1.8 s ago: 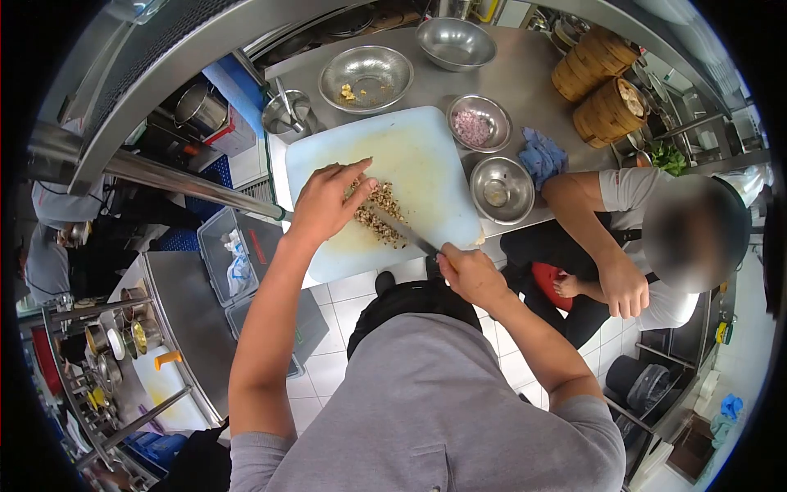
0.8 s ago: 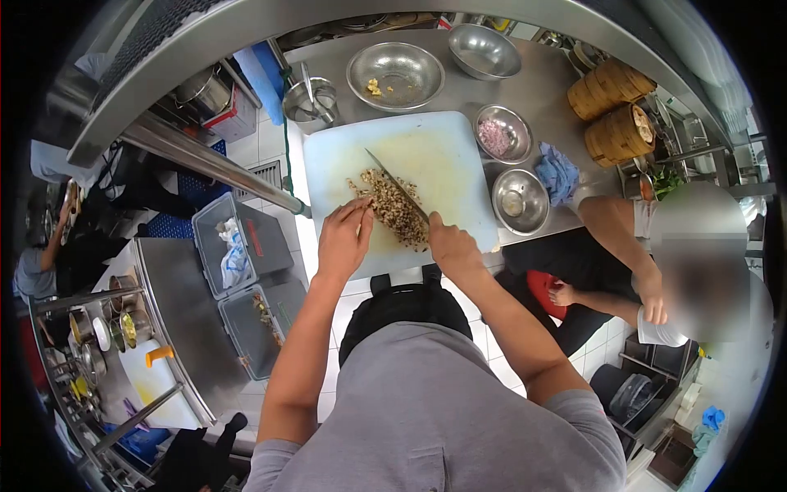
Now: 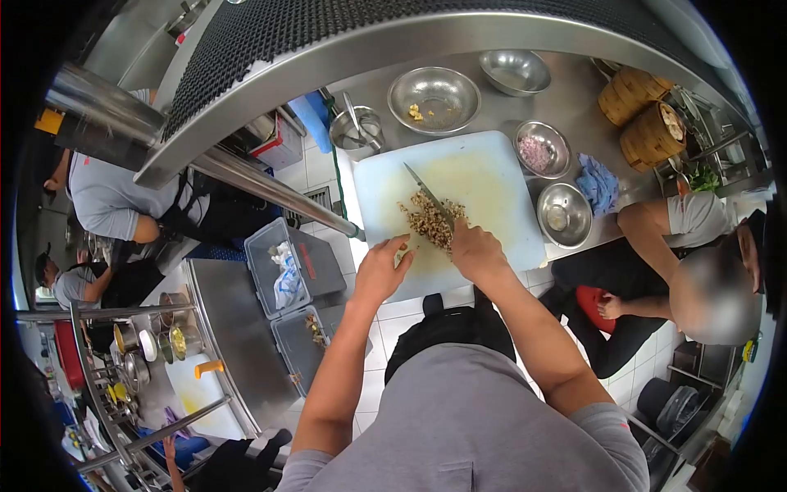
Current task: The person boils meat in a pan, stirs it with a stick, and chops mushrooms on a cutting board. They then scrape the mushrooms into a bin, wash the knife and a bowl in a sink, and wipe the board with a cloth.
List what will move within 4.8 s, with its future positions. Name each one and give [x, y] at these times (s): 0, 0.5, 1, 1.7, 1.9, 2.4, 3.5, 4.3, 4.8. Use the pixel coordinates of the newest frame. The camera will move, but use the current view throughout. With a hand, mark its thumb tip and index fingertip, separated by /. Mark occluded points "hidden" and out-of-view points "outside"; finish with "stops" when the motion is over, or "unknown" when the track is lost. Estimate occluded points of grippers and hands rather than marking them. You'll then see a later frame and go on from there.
chef's knife with orange handle: [445, 214] [427, 217] [418, 220] [415, 220] [416, 230] [430, 220] [438, 223] [446, 209] [446, 223]
left hand: [412, 254]/[408, 240] [404, 254]/[402, 241] [395, 259]/[392, 248] [395, 266]/[392, 255] [391, 263]/[388, 253] [399, 260]/[396, 250] [419, 256]/[413, 245] [403, 263]/[395, 252] [414, 246]/[410, 235]
right hand: [462, 241]/[464, 234] [439, 245]/[445, 239] [421, 249]/[432, 243] [426, 246]/[430, 243] [419, 256]/[427, 251] [449, 250]/[452, 243] [464, 255]/[467, 246] [476, 231]/[476, 224] [469, 247]/[472, 241]

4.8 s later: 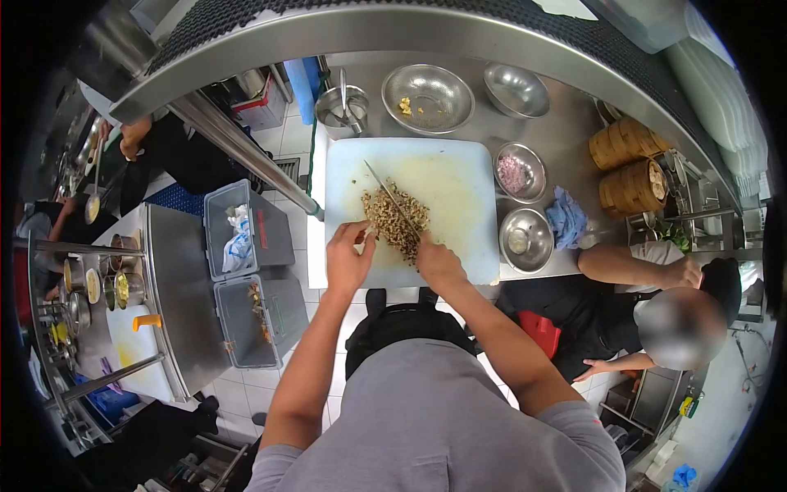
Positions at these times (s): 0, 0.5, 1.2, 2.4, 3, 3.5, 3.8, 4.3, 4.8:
chef's knife with orange handle: [408, 221] [404, 222] [419, 250] [416, 225] [436, 247] [449, 243] [421, 248] [487, 279] [432, 207]
left hand: [372, 237]/[370, 225] [360, 247]/[358, 234] [361, 255]/[360, 242] [370, 266]/[364, 239] [436, 257]/[435, 221] [406, 254]/[398, 214] [456, 291]/[452, 253] [416, 238]/[410, 215] [362, 210]/[364, 199]
right hand: [426, 250]/[429, 245] [413, 243]/[419, 236] [430, 274]/[440, 267] [426, 252]/[436, 254] [460, 244]/[441, 276] [463, 283]/[479, 277] [441, 279]/[463, 261] [508, 310]/[519, 294] [447, 237]/[448, 222]

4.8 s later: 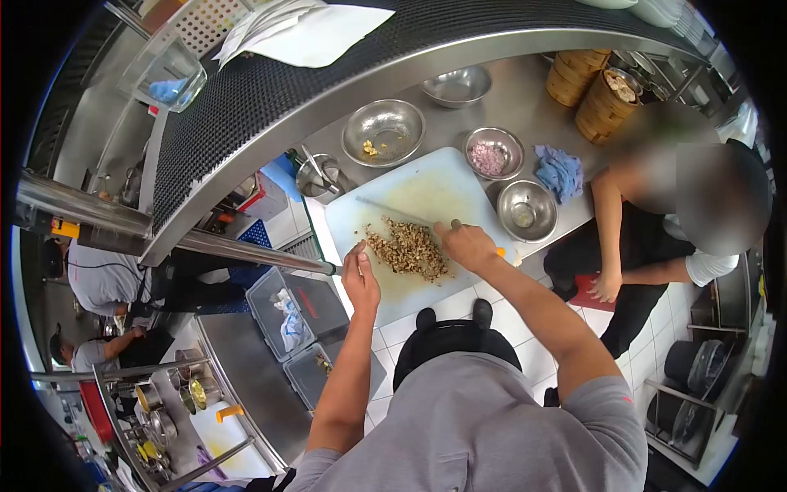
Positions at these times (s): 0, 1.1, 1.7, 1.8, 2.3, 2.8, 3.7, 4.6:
chef's knife with orange handle: [425, 224] [465, 281] [409, 254] [422, 236] [513, 171] [556, 218] [472, 230] [406, 250]
pile of chopped mushrooms: [408, 250] [415, 257] [405, 248] [418, 234] [510, 147] [506, 160] [500, 153] [500, 153]
left hand: [362, 254]/[363, 244] [415, 258]/[385, 231] [415, 242]/[403, 225] [429, 227]/[419, 210] [525, 143]/[512, 130] [516, 124]/[502, 120] [384, 193]/[388, 199] [303, 428]/[311, 429]
right hand: [450, 244]/[445, 231] [469, 306]/[471, 312] [421, 287]/[426, 287] [433, 274]/[437, 274] [520, 187]/[515, 194] [568, 228]/[559, 232] [486, 262]/[487, 246] [430, 246]/[416, 239]

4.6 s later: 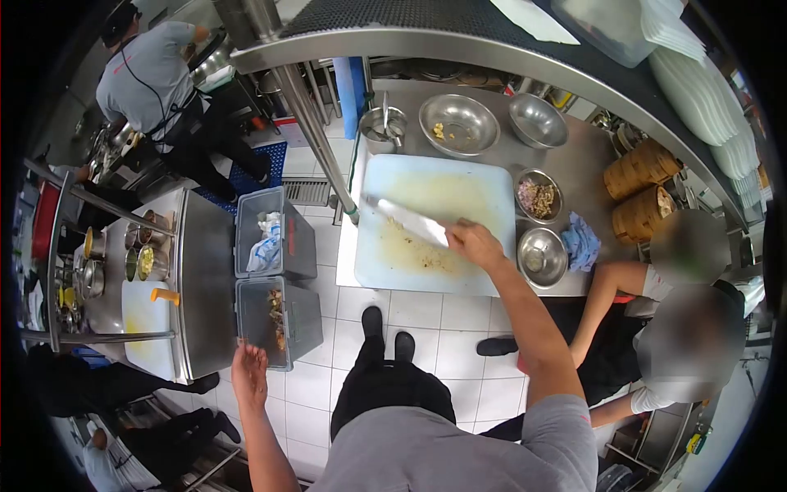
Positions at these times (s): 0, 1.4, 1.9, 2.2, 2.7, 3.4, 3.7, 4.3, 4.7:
chef's knife with orange handle: [430, 230] [240, 342] [239, 358] [262, 346] [319, 381] [435, 474] [423, 482] hidden hidden
left hand: [239, 346]/[246, 351] [242, 364]/[235, 347] [225, 340]/[222, 328] [230, 346]/[231, 329] [239, 344]/[234, 344] [512, 244]/[505, 241] [518, 219]/[506, 215] unknown
right hand: [453, 238]/[445, 225] [245, 348]/[248, 339] [245, 366]/[247, 356] [261, 359]/[258, 350] [337, 397]/[334, 388] [430, 483]/[435, 483] [414, 489]/[415, 491] unknown

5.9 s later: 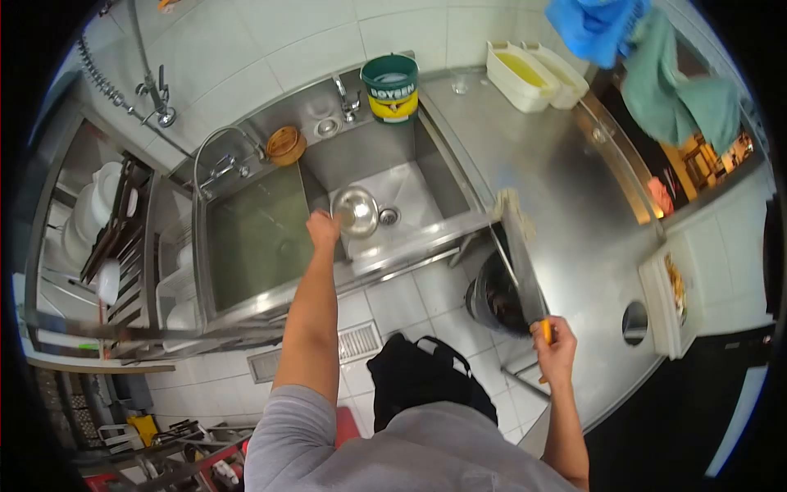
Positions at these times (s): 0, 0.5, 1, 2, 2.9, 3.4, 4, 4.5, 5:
chef's knife with orange handle: [532, 299] [443, 204] [414, 194] [372, 166] [367, 154] [370, 154] [435, 151] [433, 171] [423, 158]
small empty steel bowl: [355, 212] [367, 244] [370, 243] [370, 243] [370, 243] [370, 243] [370, 243] [372, 252] [372, 186]
left hand: [338, 217]/[330, 219] [358, 234]/[353, 230] [368, 103]/[358, 92] [372, 128]/[369, 137] [366, 162]/[364, 178] [377, 158]/[378, 162] [370, 170]/[366, 177] [357, 247]/[351, 241] [358, 190]/[357, 189]
right hand: [535, 327]/[541, 325] [449, 219]/[459, 216] [421, 199]/[429, 195] [374, 163]/[374, 169] [376, 156]/[378, 158] [396, 163]/[393, 151] [453, 165]/[453, 151] [449, 181]/[450, 169] [438, 171]/[441, 160]

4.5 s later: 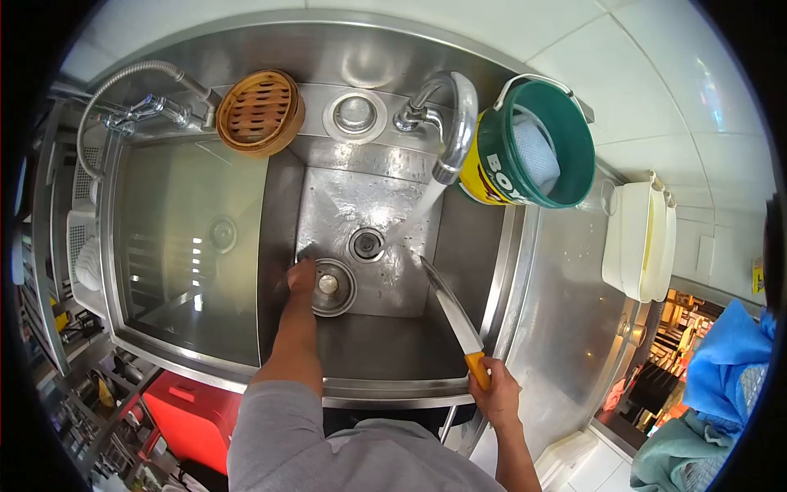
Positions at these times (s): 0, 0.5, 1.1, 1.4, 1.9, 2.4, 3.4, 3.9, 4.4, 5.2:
chef's knife with orange handle: [465, 335] [470, 331] [436, 398] [409, 310] [395, 251] [398, 255] [466, 439] [340, 489] outside outside
small empty steel bowl: [327, 287] [372, 251] [397, 222] [406, 228] [362, 238] [365, 236] [419, 407] [403, 475] outside outside
left hand: [312, 271]/[308, 257] [349, 250]/[348, 243] [387, 239]/[390, 240] [379, 238]/[377, 237] [351, 263]/[345, 253] [434, 217]/[427, 224] [403, 384]/[397, 368] unknown
right hand: [472, 378]/[485, 362] [471, 376]/[487, 361] [423, 427]/[420, 426] [406, 312]/[398, 320] [378, 259]/[386, 267] [379, 249]/[395, 243] [439, 453]/[441, 439] unknown

